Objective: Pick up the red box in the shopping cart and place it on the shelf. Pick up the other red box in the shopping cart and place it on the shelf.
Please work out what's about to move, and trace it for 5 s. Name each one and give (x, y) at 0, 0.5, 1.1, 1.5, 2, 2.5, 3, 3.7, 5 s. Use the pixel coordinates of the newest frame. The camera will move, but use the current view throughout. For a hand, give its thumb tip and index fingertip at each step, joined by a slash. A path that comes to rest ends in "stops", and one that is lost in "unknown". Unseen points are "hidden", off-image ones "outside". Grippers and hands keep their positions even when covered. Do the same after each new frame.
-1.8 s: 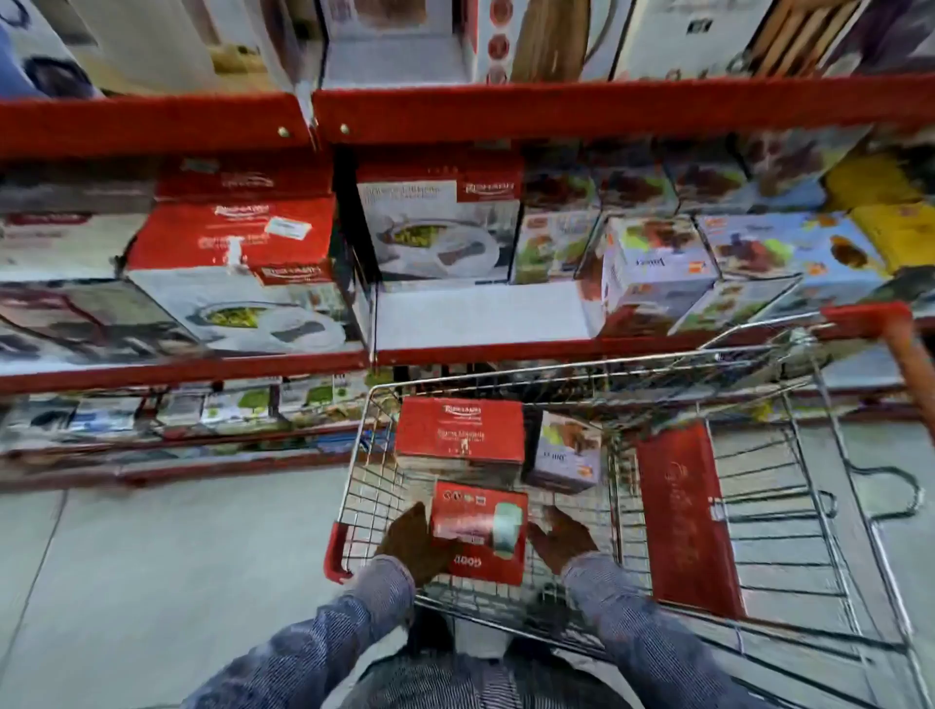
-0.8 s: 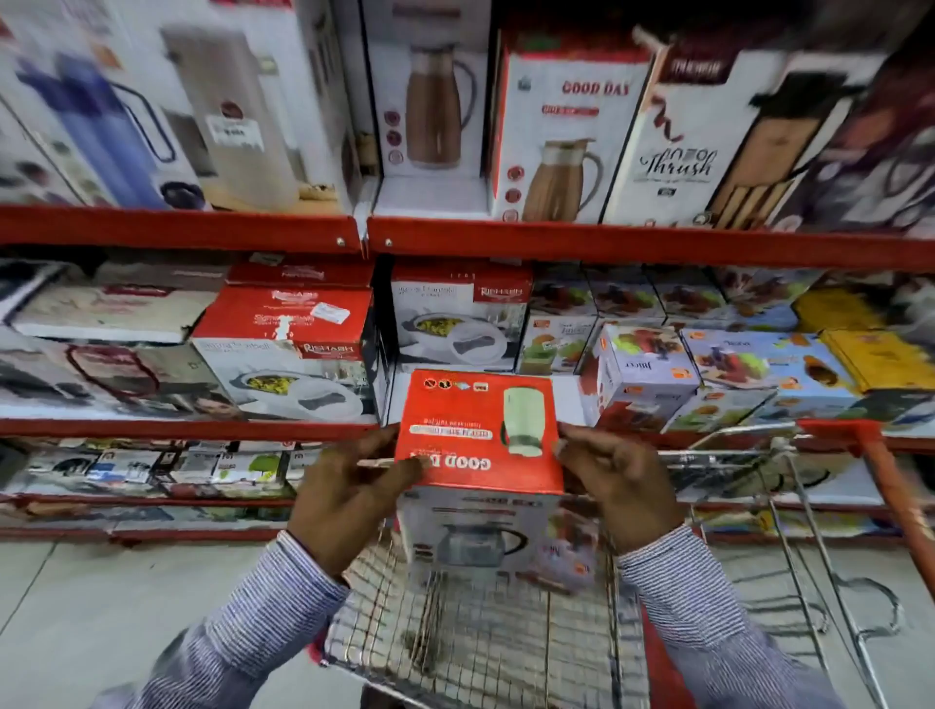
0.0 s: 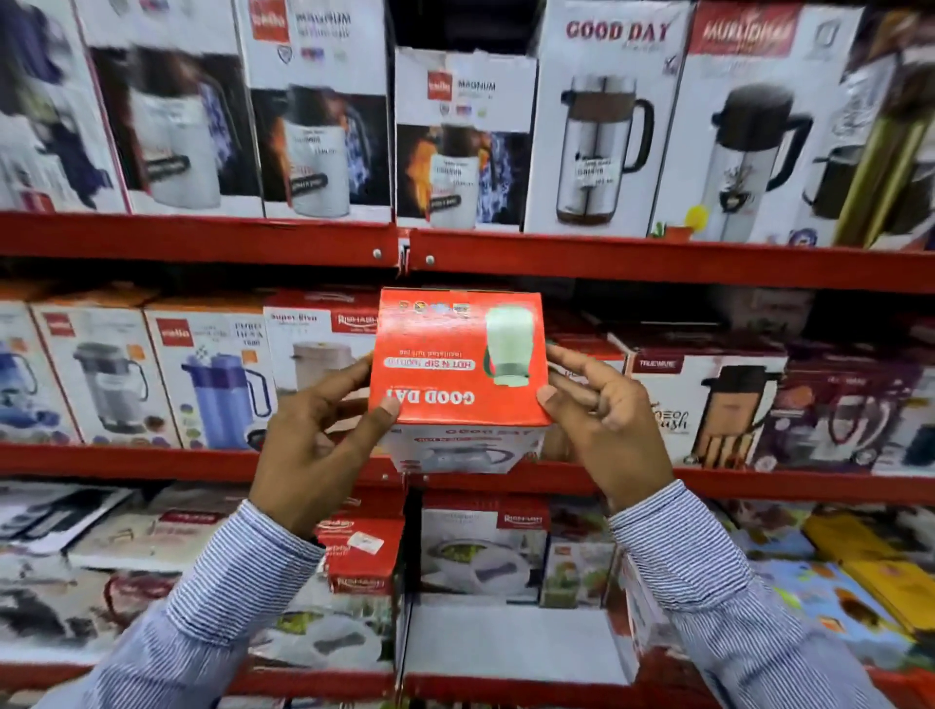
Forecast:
red and white Good Day blue kettle box: (460, 380) (461, 372) (463, 382) (474, 414) stops
red Rishabh casserole box: outside outside outside outside outside outside outside (504, 599) (489, 587)
left hand: (396, 404)/(390, 352) (406, 379)/(400, 340) (429, 333)/(424, 311) (451, 399)/(434, 331) (457, 681)/(450, 588) outside outside (423, 596)/(414, 590) (442, 599)/(407, 569)
right hand: (541, 392)/(539, 349) (523, 369)/(522, 335) (514, 321)/(505, 315) (496, 387)/(510, 329) (541, 656)/(557, 584) outside outside (589, 592)/(594, 587) (564, 585)/(565, 568)

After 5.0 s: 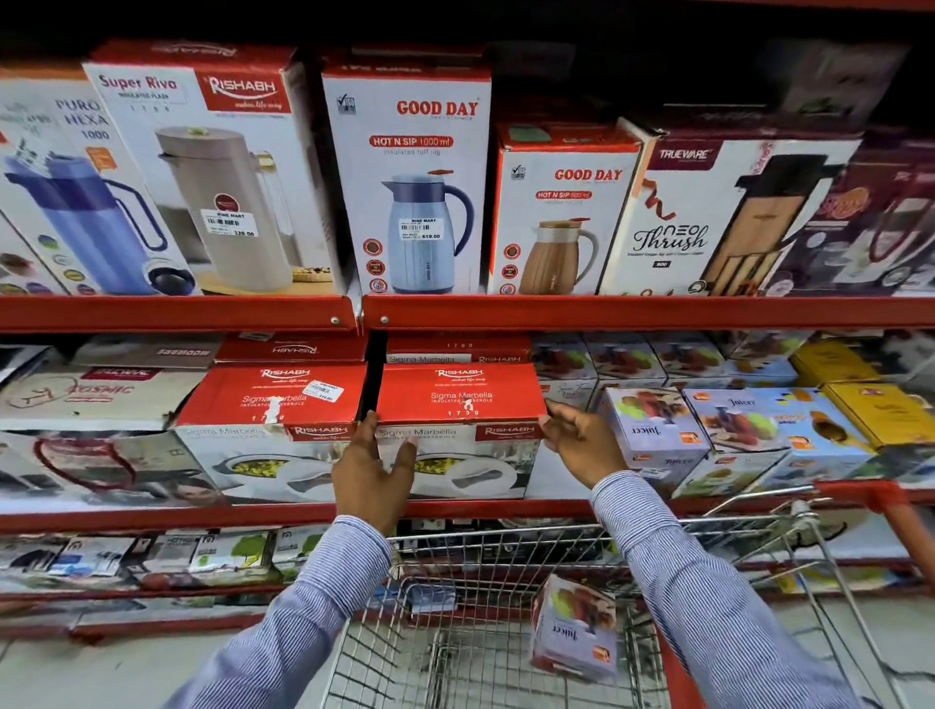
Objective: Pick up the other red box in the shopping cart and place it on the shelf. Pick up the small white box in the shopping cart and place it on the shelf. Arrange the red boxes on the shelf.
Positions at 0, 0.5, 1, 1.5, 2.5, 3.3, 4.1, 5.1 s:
small white juicer box: (576, 629) (576, 629) (584, 619) (598, 602) (604, 451) (586, 433) (586, 446) (583, 417)
left hand: (409, 441)/(370, 415) (541, 602)/(517, 544) (565, 644)/(561, 649) (570, 598)/(560, 594) (563, 484)/(550, 459) (578, 488)/(551, 439) (572, 465)/(577, 403) (496, 451)/(475, 420)
right hand: (540, 422)/(543, 405) (631, 578)/(628, 568) (612, 620)/(602, 631) (640, 588)/(624, 603) (647, 468)/(642, 445) (618, 487)/(619, 431) (616, 462)/(623, 422) (558, 448)/(570, 404)

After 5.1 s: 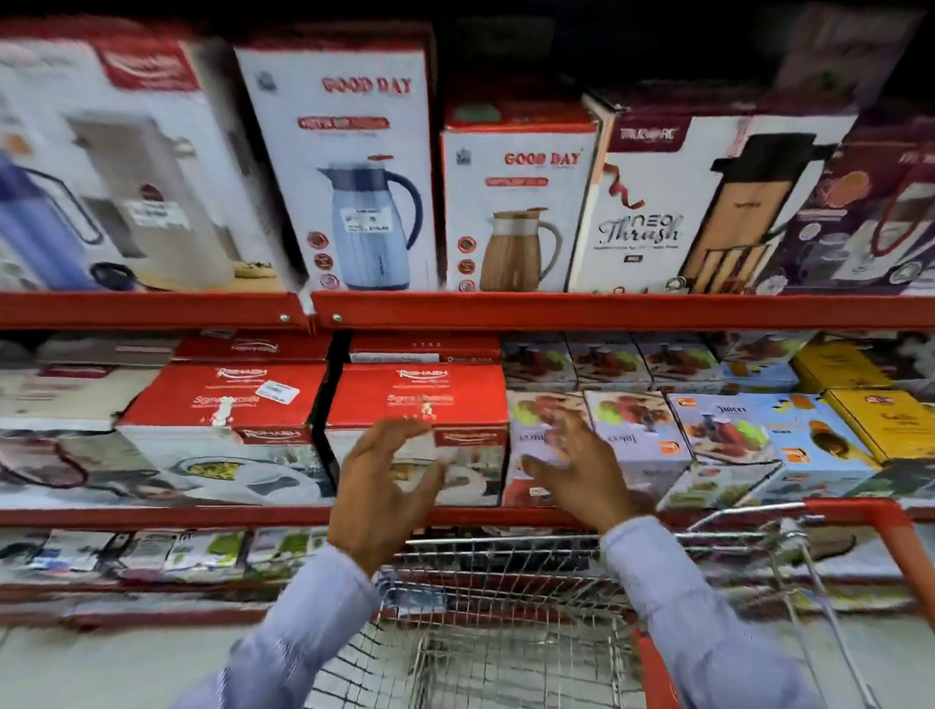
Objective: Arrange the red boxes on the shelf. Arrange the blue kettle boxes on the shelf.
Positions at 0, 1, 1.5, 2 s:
red and white Good Day blue kettle box: (348, 164) (348, 164) (348, 164) (363, 179)
red Rishabh casserole box: (419, 428) (417, 437) (397, 438) (397, 438)
left hand: (448, 463)/(430, 428) (368, 486)/(336, 445) (300, 346)/(290, 321) (341, 290)/(321, 259)
right hand: (522, 459)/(539, 411) (492, 482)/(510, 435) (434, 352)/(449, 299) (404, 308)/(439, 262)

